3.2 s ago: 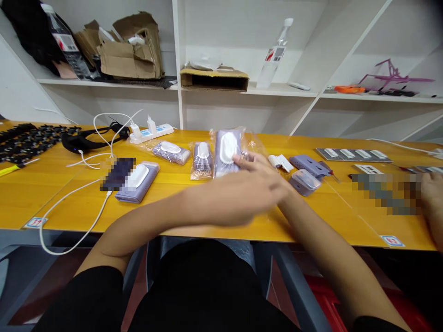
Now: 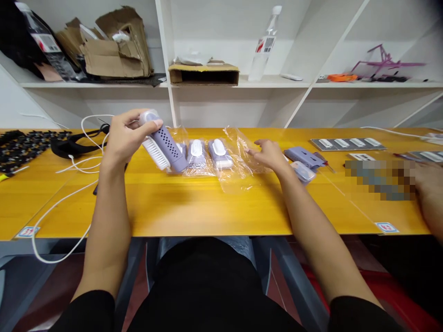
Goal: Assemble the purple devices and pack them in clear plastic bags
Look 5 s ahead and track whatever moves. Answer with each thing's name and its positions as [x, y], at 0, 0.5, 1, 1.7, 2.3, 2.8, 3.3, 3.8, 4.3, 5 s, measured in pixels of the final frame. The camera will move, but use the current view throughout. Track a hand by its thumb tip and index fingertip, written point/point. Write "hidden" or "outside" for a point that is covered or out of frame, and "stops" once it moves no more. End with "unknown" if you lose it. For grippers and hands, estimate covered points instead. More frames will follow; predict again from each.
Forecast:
purple device with white brush: [163, 145] [186, 145] [184, 136] [213, 146] [230, 132] [229, 141] [242, 131] [234, 137] [225, 145] [216, 148]
clear plastic bag: [241, 150] [241, 143] [227, 155] [207, 203] [208, 205] [199, 188] [165, 121] [147, 115] [183, 138] [193, 142]
left hand: [161, 125]/[157, 123] [175, 122]/[167, 133] [166, 111]/[180, 126] [195, 127]/[193, 136] [193, 173]/[185, 171] [185, 138]/[185, 141] [119, 113]/[120, 127] [121, 113]/[120, 121] [189, 135]/[186, 137] [212, 153]/[210, 152]
right hand: [246, 150]/[252, 144] [249, 152]/[246, 153] [239, 158]/[236, 155] [218, 159]/[229, 135] [239, 143]/[245, 132] [245, 142]/[241, 135] [259, 127]/[252, 127] [249, 134]/[244, 133] [231, 151]/[243, 139] [209, 160]/[233, 143]

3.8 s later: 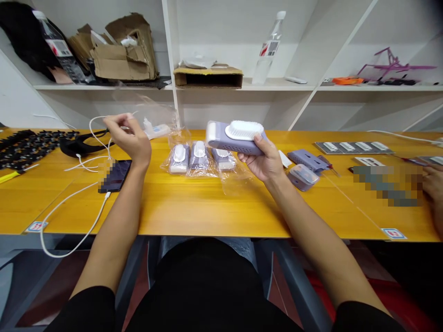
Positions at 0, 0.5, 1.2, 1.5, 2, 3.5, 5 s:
purple device with white brush: [236, 137] [226, 146] [216, 150] [218, 148] [219, 144] [222, 148] [210, 153]
clear plastic bag: [152, 116] [186, 139] [194, 144] [199, 141] [203, 140] [225, 144] [212, 123]
left hand: [127, 114]/[126, 122] [192, 135]/[189, 138] [215, 154]/[213, 153] [227, 166]/[228, 165] [216, 157]/[219, 128] [227, 123]/[229, 117] [173, 47]/[200, 80]
right hand: [252, 135]/[246, 134] [234, 152]/[245, 140] [211, 160]/[236, 144] [218, 159]/[237, 147] [225, 149]/[234, 143] [247, 122]/[248, 132] [219, 102]/[229, 104]

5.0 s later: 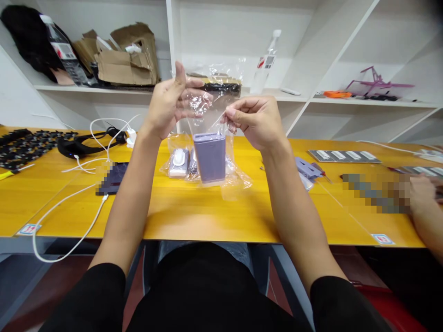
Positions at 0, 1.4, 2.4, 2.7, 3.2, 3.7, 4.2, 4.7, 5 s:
purple device with white brush: [210, 158] [225, 150] [220, 150] [218, 143] [215, 153] [210, 171] [216, 193] [201, 206] [208, 208]
clear plastic bag: [213, 129] [226, 137] [222, 140] [220, 134] [217, 142] [211, 166] [218, 187] [196, 204] [198, 203]
left hand: [180, 58]/[203, 88] [201, 113]/[208, 116] [209, 118]/[213, 115] [216, 105]/[214, 106] [203, 109]/[207, 103] unknown
right hand: [221, 110]/[231, 112] [243, 112]/[249, 110] [225, 126]/[240, 119] [223, 114]/[236, 112] [221, 105]/[230, 114] [211, 147]/[221, 144] [216, 168]/[218, 164] [205, 162]/[205, 159] [224, 148]/[226, 149]

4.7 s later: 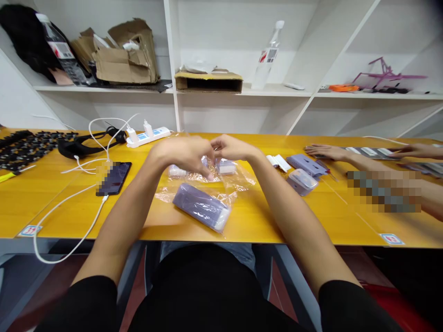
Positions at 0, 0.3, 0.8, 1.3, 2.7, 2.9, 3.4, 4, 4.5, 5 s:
purple device with white brush: [201, 207] [208, 208] [211, 190] [207, 190] [210, 190] [210, 190] [209, 191] [210, 192] [219, 193] [219, 193]
clear plastic bag: [196, 204] [198, 203] [202, 190] [201, 189] [205, 189] [206, 189] [205, 189] [207, 191] [216, 193] [216, 193]
clear plastic bag: [239, 183] [239, 183] [239, 183] [239, 183] [239, 183] [244, 174] [240, 170] [238, 171] [240, 170] [245, 167]
left hand: [207, 179]/[212, 167] [207, 214]/[223, 184] [219, 194]/[220, 173] [167, 163]/[154, 154] [199, 179]/[192, 180] [198, 180]/[197, 177] [196, 182]/[200, 178] [204, 188]/[201, 179] [237, 188]/[218, 182] [236, 177]/[231, 176]
right hand: [205, 161]/[206, 158] [224, 147]/[226, 148] [228, 151]/[227, 153] [239, 154]/[244, 160] [251, 188]/[254, 189] [251, 179]/[253, 180] [243, 156]/[248, 160] [239, 158]/[241, 162] [240, 155]/[242, 162] [243, 154]/[243, 161]

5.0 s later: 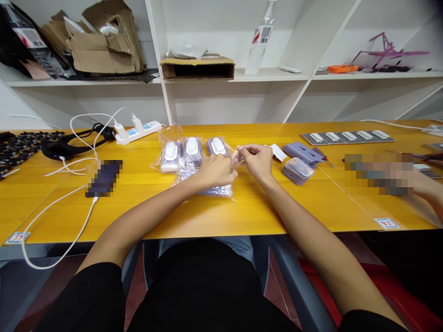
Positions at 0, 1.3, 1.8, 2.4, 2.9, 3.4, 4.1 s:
purple device with white brush: [213, 190] [213, 190] [202, 187] [195, 195] [189, 191] [194, 205] [189, 208]
clear plastic bag: [210, 191] [210, 191] [197, 188] [189, 193] [184, 189] [194, 203] [189, 206]
clear plastic bag: [236, 160] [237, 160] [239, 182] stops
left hand: [230, 171]/[225, 170] [236, 161]/[223, 167] [197, 189]/[200, 178] [162, 179]/[158, 178] [176, 191]/[172, 180] [194, 186]/[189, 187] [200, 195]/[198, 172]
right hand: [236, 146]/[237, 153] [236, 145]/[241, 154] [227, 148]/[233, 151] [208, 201]/[208, 185] [211, 207]/[202, 196] [187, 247]/[175, 236] [231, 181]/[228, 173]

